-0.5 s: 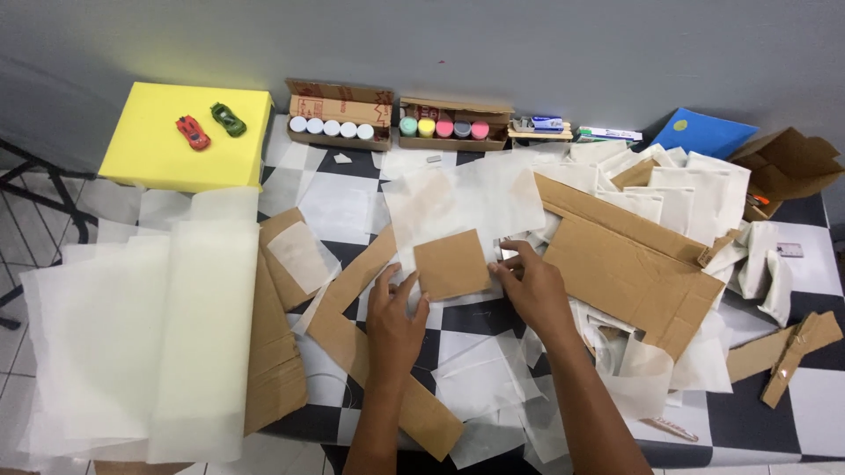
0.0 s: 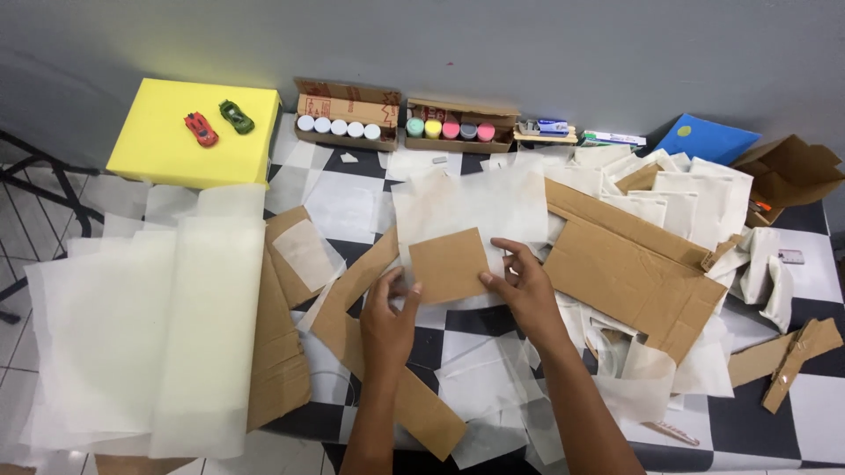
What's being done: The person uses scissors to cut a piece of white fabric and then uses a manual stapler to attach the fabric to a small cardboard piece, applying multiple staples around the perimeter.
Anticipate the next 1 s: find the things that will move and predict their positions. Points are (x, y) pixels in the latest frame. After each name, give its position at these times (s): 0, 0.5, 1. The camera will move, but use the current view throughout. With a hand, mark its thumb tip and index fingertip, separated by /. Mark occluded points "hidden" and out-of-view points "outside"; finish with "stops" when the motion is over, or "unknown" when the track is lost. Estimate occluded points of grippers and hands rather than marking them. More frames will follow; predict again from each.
small brown cardboard rectangle: (449, 265) (457, 303) (463, 308)
white fabric sheet: (469, 224) (459, 254) (455, 260)
left hand: (417, 286)/(400, 271) (429, 306)/(417, 283) (437, 318)/(427, 293)
right hand: (490, 279)/(500, 245) (498, 311)/(507, 268) (500, 308)/(496, 287)

